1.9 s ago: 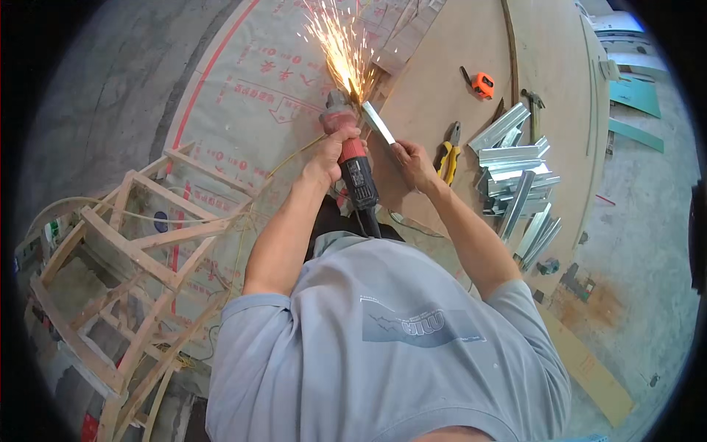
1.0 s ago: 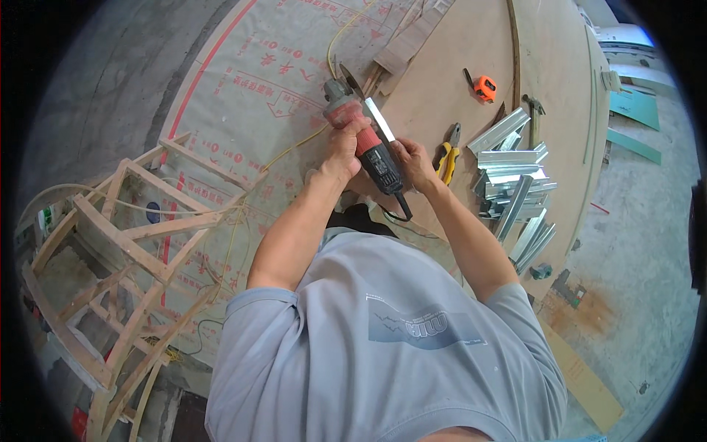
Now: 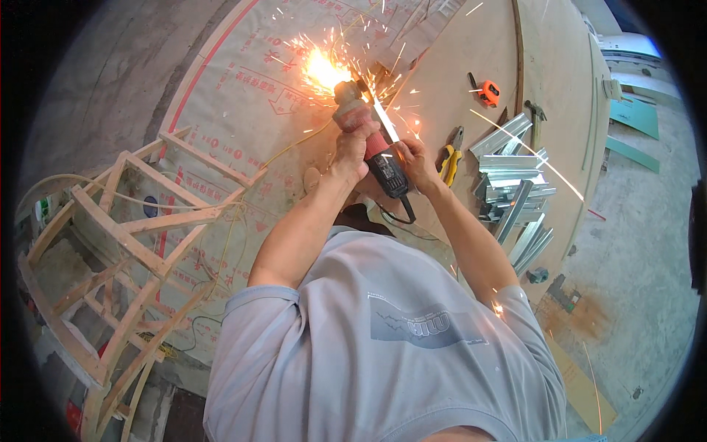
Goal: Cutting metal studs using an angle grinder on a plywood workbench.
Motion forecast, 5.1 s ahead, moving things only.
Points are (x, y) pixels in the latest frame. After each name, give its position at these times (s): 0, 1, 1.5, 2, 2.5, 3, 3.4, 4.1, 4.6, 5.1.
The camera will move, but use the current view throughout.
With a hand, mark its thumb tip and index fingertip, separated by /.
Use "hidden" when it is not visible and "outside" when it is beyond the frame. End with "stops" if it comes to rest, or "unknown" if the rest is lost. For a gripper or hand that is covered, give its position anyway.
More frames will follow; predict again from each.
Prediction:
red and black angle grinder: (372, 144) (368, 144) (354, 148) (353, 147) (352, 147) (355, 151) (356, 155) (358, 153) (338, 147) (340, 148)
short galvanized metal stud: (390, 133) (394, 138) (379, 148) (378, 150) (378, 149) (380, 151) (381, 152) (381, 149) (535, 198) (527, 216)
left hand: (376, 124)/(367, 117) (372, 125)/(369, 118) (359, 132)/(360, 124) (357, 130)/(360, 125) (356, 130)/(360, 125) (357, 133)/(359, 126) (358, 138)/(360, 131) (363, 137)/(365, 132) (341, 131)/(346, 122) (345, 132)/(348, 124)
right hand: (398, 143)/(392, 146) (404, 145)/(404, 135) (388, 171)/(386, 144) (385, 173)/(384, 147) (385, 172)/(384, 147) (385, 172)/(384, 149) (386, 171)/(385, 146) (386, 172)/(386, 146) (513, 209)/(523, 204) (499, 216)/(501, 216)

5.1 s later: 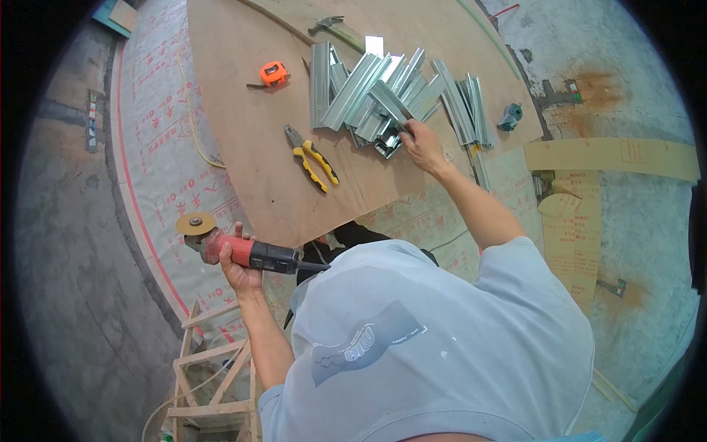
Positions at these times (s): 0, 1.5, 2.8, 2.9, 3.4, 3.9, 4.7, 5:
red and black angle grinder: (240, 251) (244, 241) (248, 223) (247, 222) (250, 222) (252, 225) (245, 239) (248, 240)
short galvanized metal stud: (399, 114) (252, 202) (252, 202) (252, 202) (254, 199) (252, 202) (252, 201) (262, 218)
left hand: (227, 244)/(228, 231) (229, 226)/(235, 223) (233, 213)/(231, 209) (233, 214)/(231, 210) (236, 212)/(233, 209) (238, 213)/(234, 210) (230, 231)/(230, 220) (233, 232)/(234, 219)
right hand: (405, 129)/(408, 125) (269, 201)/(272, 202) (269, 200)/(274, 201) (269, 201)/(274, 201) (272, 198)/(276, 201) (267, 201)/(270, 205) (280, 201)/(258, 185) (285, 221)/(262, 204)

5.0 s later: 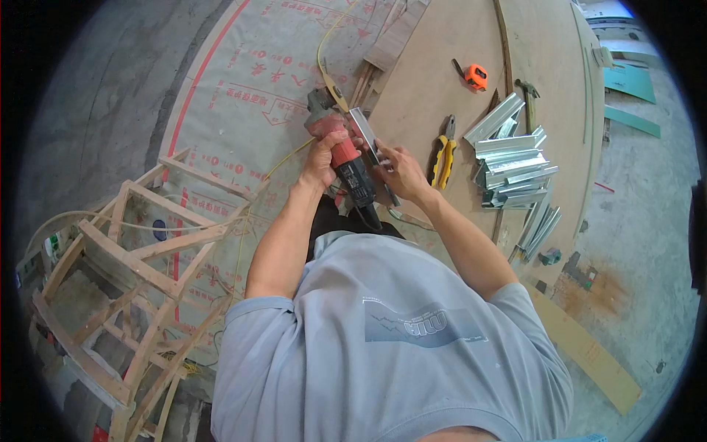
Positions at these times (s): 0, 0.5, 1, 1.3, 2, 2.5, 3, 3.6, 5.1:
red and black angle grinder: (342, 152) (344, 153) (344, 154) (346, 157) (349, 160) (314, 158) (338, 152) (351, 146) (298, 147)
short galvanized metal stud: (372, 151) (371, 152) (372, 153) (372, 154) (373, 154) (404, 122) (384, 129) (381, 127) (382, 147)
left hand: (343, 135)/(346, 126) (345, 135)/(349, 129) (347, 137)/(350, 132) (348, 140)/(351, 135) (350, 142)/(350, 135) (312, 140)/(311, 127) (338, 134)/(339, 131) (357, 128)/(356, 129) (314, 131)/(312, 135)
right hand: (379, 171)/(376, 141) (378, 170)/(376, 143) (377, 170)/(375, 143) (377, 169)/(375, 143) (376, 168)/(374, 141) (418, 135)/(415, 124) (388, 139)/(387, 136) (389, 136)/(386, 136) (388, 156)/(386, 150)

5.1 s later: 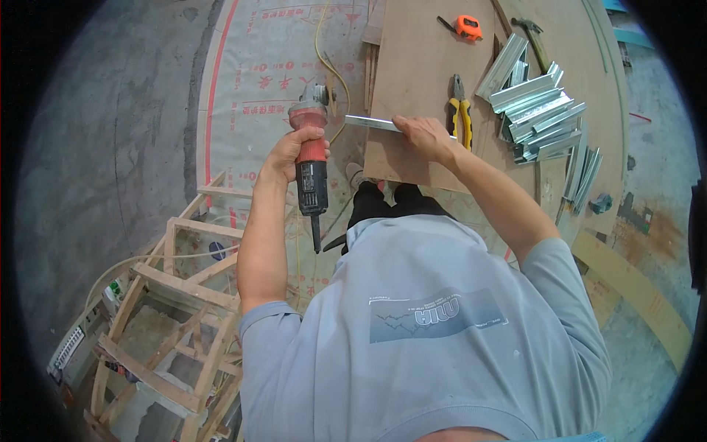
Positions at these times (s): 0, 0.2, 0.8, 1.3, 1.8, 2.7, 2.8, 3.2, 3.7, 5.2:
red and black angle grinder: (310, 150) (312, 152) (309, 155) (309, 156) (309, 161) (312, 171) (312, 172) (316, 172) (314, 172) (301, 175)
short galvanized metal stud: (395, 126) (395, 126) (395, 127) (396, 128) (395, 127) (397, 144) (397, 144) (395, 144) (393, 144) (405, 134)
left hand: (320, 131)/(322, 135) (325, 134)/(325, 136) (325, 139)/(325, 140) (325, 140)/(325, 139) (324, 146)/(322, 145) (321, 152)/(323, 155) (323, 153)/(324, 155) (328, 155)/(328, 155) (328, 155)/(327, 156) (306, 159)/(310, 158)
right hand: (404, 134)/(401, 128) (405, 132)/(404, 127) (403, 133)/(403, 129) (403, 133)/(402, 130) (401, 134)/(400, 129) (402, 145)/(394, 136) (402, 145)/(394, 136) (401, 146)/(394, 138) (397, 150)/(395, 140) (412, 139)/(409, 130)

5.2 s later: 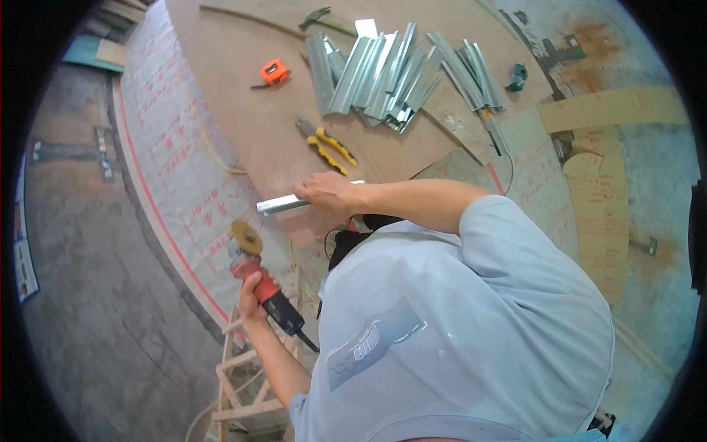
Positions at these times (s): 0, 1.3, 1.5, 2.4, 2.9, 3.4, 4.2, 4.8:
red and black angle grinder: (264, 287) (247, 269) (249, 269) (250, 266) (257, 245) (269, 234) (156, 276) (245, 264)
short galvanized metal stud: (306, 198) (406, 92) (408, 95) (418, 118) stops
short galvanized metal stud: hidden hidden hidden (391, 94) (289, 193) (286, 200) (288, 201) (273, 184)
left hand: (257, 275)/(261, 270) (231, 258)/(244, 249) (231, 257)/(244, 247) (234, 256)/(246, 247) (240, 236)/(253, 228) (253, 223)/(264, 220) (144, 257)/(149, 254) (226, 260)/(234, 253)
right hand: (312, 198)/(306, 192) (430, 78)/(414, 72) (427, 80)/(422, 80) (415, 83)/(405, 80) (289, 193)/(285, 192) (289, 201)/(290, 201) (284, 200)/(290, 204) (266, 182)/(265, 185)

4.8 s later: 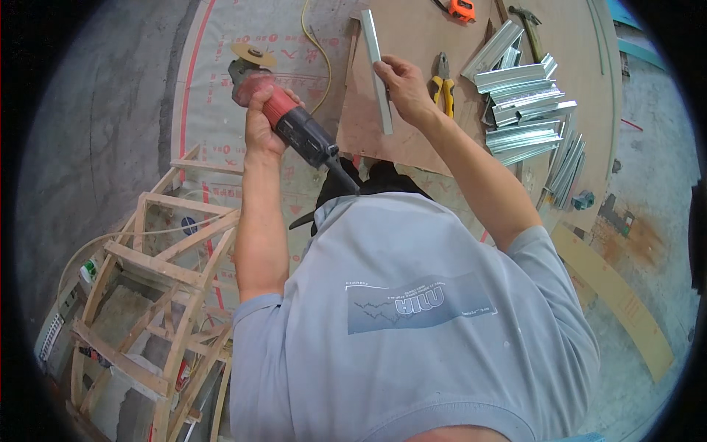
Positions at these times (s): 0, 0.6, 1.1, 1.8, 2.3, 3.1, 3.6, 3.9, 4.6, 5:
red and black angle grinder: (279, 108) (290, 121) (309, 109) (330, 93) (326, 97) (308, 101) (335, 106) (330, 94) (337, 100) (341, 100)
short galvanized metal stud: (377, 71) (366, 82) (367, 94) (367, 91) (369, 90) (371, 80) (366, 88) stops
left hand: (267, 89)/(278, 90) (283, 101)/(290, 101) (302, 90)/(312, 92) (328, 72)/(332, 74) (331, 74)/(337, 79) (299, 82)/(311, 82) (330, 85)/(336, 88) (328, 77)/(335, 78) (330, 82)/(330, 79) (336, 81)/(331, 76)
right hand: (375, 63)/(368, 64) (365, 77)/(358, 76) (365, 91)/(361, 93) (370, 91)/(364, 91) (371, 92)/(366, 91) (374, 83)/(372, 82) (371, 91)/(372, 94) (371, 86)/(371, 91) (371, 94)/(371, 97) (373, 93)/(372, 96)

